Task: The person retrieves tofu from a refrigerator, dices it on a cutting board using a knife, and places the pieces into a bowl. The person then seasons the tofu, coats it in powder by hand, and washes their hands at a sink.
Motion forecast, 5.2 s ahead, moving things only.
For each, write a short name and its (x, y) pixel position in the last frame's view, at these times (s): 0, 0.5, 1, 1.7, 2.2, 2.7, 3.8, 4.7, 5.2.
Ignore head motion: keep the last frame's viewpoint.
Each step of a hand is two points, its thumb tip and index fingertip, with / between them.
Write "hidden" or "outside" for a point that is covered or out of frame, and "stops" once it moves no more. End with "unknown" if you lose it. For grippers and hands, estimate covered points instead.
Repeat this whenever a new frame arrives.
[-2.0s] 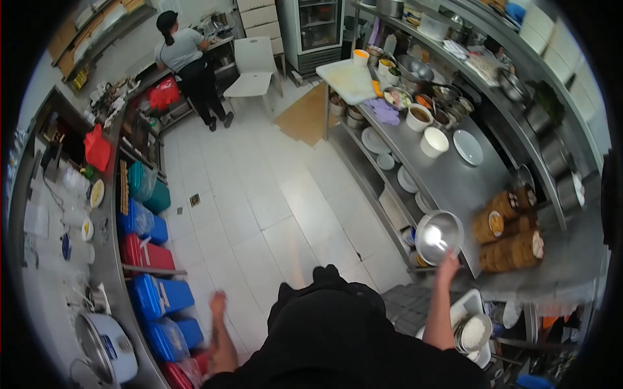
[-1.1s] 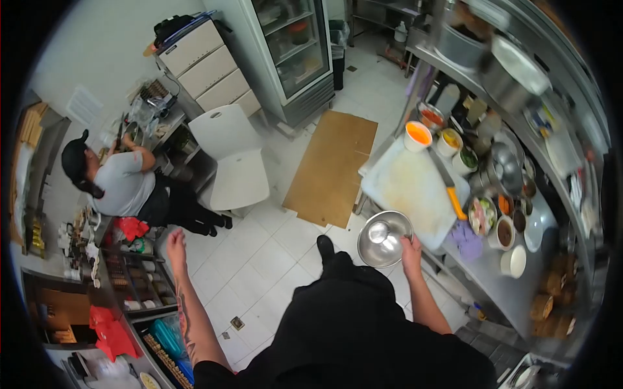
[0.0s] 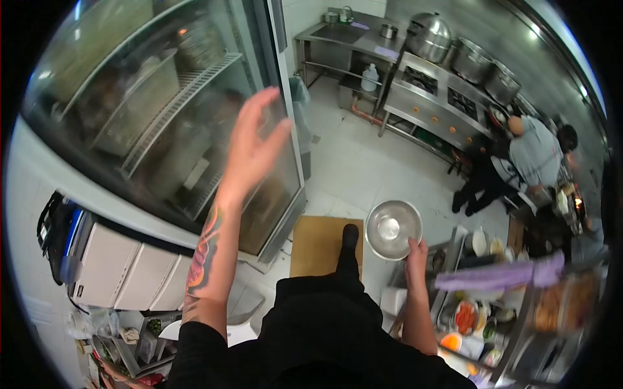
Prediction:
stainless steel bowl: (393, 230) (360, 84) (346, 103) (334, 157) (232, 90) (203, 93) stops
glass refrigerator door: (165, 122) (206, 38) (202, 36) (184, 379) (185, 378) (177, 349) stops
translucent plastic container lid: hidden hidden hidden (170, 160) (170, 160) (170, 160) (153, 152) stops
left hand: (286, 120)/(276, 90) (304, 45)/(274, 30) (320, 58)/(294, 47) (403, 359)/(368, 361) outside (228, 200)/(225, 200) (150, 150)/(141, 150) (144, 155)/(137, 154) (145, 154)/(138, 154)
right hand: (410, 237)/(410, 230) (373, 94)/(368, 93) (351, 110)/(344, 110) (330, 153)/(321, 157) (248, 96)/(240, 98) (228, 145)/(219, 136) (186, 138)/(179, 140) (166, 169)/(152, 161) (158, 142)/(158, 146)

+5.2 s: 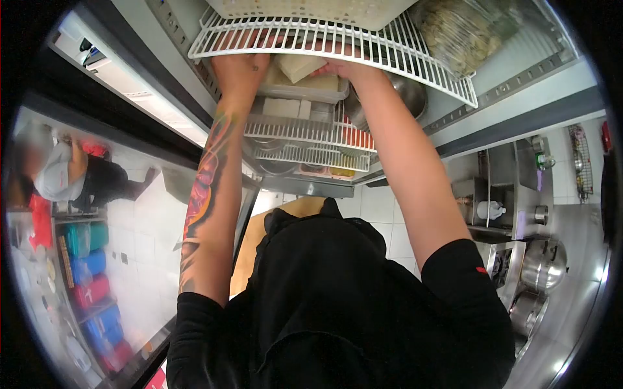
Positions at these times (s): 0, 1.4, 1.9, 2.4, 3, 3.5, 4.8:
stainless steel bowl: (407, 97) (417, 107) (425, 124) (269, 324) (262, 339) (266, 330) (152, 344)
glass refrigerator door: (97, 233) (97, 233) (97, 233) (145, 254) (110, 212) (279, 119) hidden
translucent plastic container lid: (287, 41) (276, 76) (276, 76) (276, 76) (276, 76) hidden hidden
white tofu block: (300, 66) (386, 96) (384, 99) (266, 303) (262, 322) (264, 309) (162, 337)
left hand: (268, 37)/(262, 28) (356, 74)/(341, 64) (335, 91)/(319, 100) (252, 313)/(255, 315) (269, 332)/(271, 332) (270, 319)/(268, 316) (170, 344)/(170, 343)
right hand: (303, 37)/(301, 38) (386, 214)/(382, 207) (384, 241)/(376, 236) outside (241, 382)/(234, 377) (359, 278)/(348, 267) (184, 209)/(192, 210)

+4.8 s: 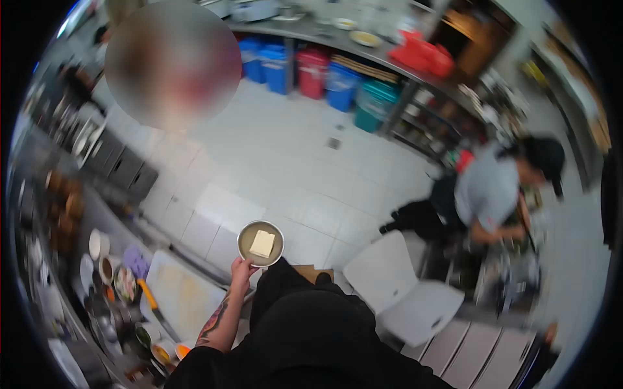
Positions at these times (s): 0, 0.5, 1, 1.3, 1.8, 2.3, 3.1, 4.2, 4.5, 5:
stainless steel bowl: (261, 243) (198, 180) (146, 144) (129, 142) (113, 102) (116, 97) (103, 91) (82, 96) (78, 101) (70, 105)
white tofu block: (262, 243) (200, 180) (149, 145) (132, 143) (115, 103) (118, 98) (105, 91) (84, 97) (79, 101) (71, 105)
left hand: (252, 257)/(252, 254) (189, 190)/(188, 190) (140, 148)/(140, 148) (122, 143)/(121, 144) (107, 104)/(107, 104) (110, 96)/(110, 96) (97, 92)/(97, 91) (78, 97)/(78, 97) (75, 100)/(75, 100) (68, 104)/(68, 105)
right hand: (391, 333)/(385, 336) (353, 209)/(354, 216) (279, 89)/(281, 92) (175, 78)/(176, 78) (146, 82)/(148, 83) (119, 76)/(119, 78) (103, 75)/(103, 78) (106, 81)/(109, 80) (86, 75)/(87, 75) (93, 82)/(93, 82)

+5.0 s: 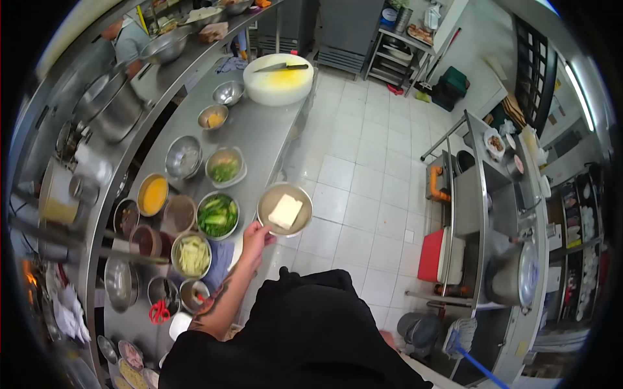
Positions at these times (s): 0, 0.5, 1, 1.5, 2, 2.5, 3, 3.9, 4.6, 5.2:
stainless steel bowl: (284, 209) (262, 130) (262, 109) stops
white tofu block: (285, 211) (264, 130) (265, 112) stops
black-handled chef's knife: (281, 67) (281, 67) (281, 65) (318, 49) (340, 38) (344, 39) (346, 38) (334, 27) (342, 33) (339, 41)
blue-gray cleaning cloth: (232, 64) (232, 64) (232, 64) (243, 73) (334, 91) (314, 63) (269, 64) (317, 27) (323, 41) (300, 34)
left hand: (269, 224)/(265, 228) (270, 134)/(270, 135) (244, 46)/(245, 50) (234, 69)/(231, 66) (321, 92)/(320, 89) (315, 67)/(309, 61) (274, 65)/(270, 61) (317, 25)/(311, 25) (316, 38)/(311, 36) (302, 34)/(298, 35)
right hand: (377, 325)/(375, 324) (389, 136)/(390, 137) (296, 68)/(289, 61) (336, 51)/(325, 48) (356, 40)/(347, 39) (356, 40)/(347, 39) (356, 41)/(349, 39) (340, 25)/(335, 28) (353, 33)/(354, 31) (350, 38)/(345, 35)

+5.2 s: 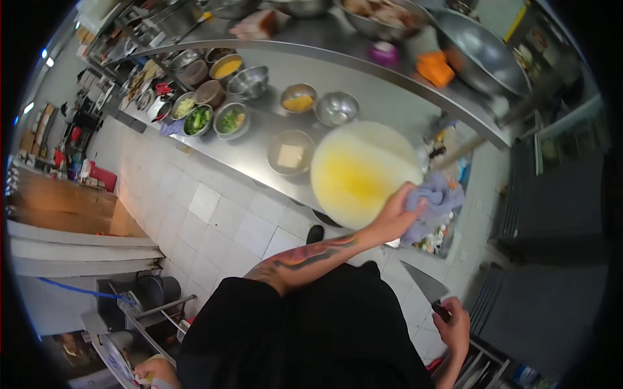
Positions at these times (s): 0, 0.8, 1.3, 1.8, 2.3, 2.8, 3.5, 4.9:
white tofu block: (290, 156) (290, 154) (296, 147) (361, 180) (360, 183) (362, 181) (367, 177) (364, 175)
black-handled chef's knife: (431, 290) (383, 197) (392, 200) (393, 199) (384, 191) (379, 189) (406, 230) (375, 187)
blue-gray cleaning cloth: (433, 202) (248, 155) stops
left hand: (420, 201)/(417, 193) (285, 151)/(275, 138) (301, 147)/(291, 134) (354, 196)/(372, 188) (357, 193)/(364, 181) (356, 190)/(362, 181) (363, 182)/(373, 170) (356, 187)/(363, 178)
right hand: (436, 314)/(445, 305) (386, 217)/(393, 205) (398, 222)/(400, 207) (400, 221)/(405, 209) (399, 218)/(406, 212) (395, 216)/(403, 215) (421, 245)/(428, 243) (389, 214)/(394, 213)

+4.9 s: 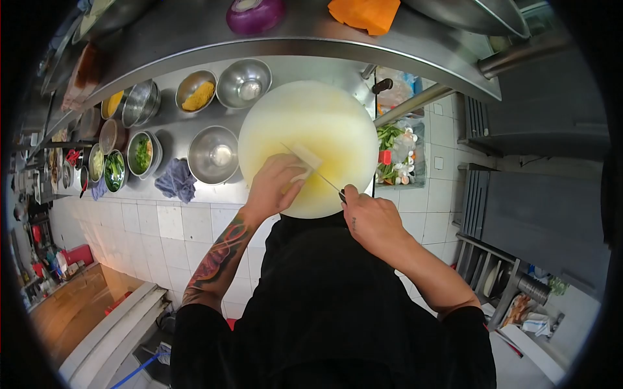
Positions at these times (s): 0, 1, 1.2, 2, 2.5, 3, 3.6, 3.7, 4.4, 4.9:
black-handled chef's knife: (321, 176) (311, 185) (312, 182) (346, 171) (341, 177) (325, 193) (324, 190) (324, 189) (341, 207) (315, 195)
left hand: (299, 179)/(303, 167) (290, 183)/(293, 177) (290, 181)/(294, 172) (317, 188)/(311, 147) (294, 172)/(275, 146) (309, 189)/(310, 180) (308, 187)/(311, 179) (307, 186)/(310, 179) (306, 186)/(321, 175) (297, 190)/(300, 184)
right hand: (350, 203)/(355, 199) (339, 213)/(345, 209) (341, 207)/(342, 204) (361, 197)/(365, 190) (355, 201)/(360, 191) (346, 224)/(354, 217) (342, 225)/(351, 218) (343, 223)/(351, 218) (363, 234)/(370, 230) (335, 226)/(345, 224)

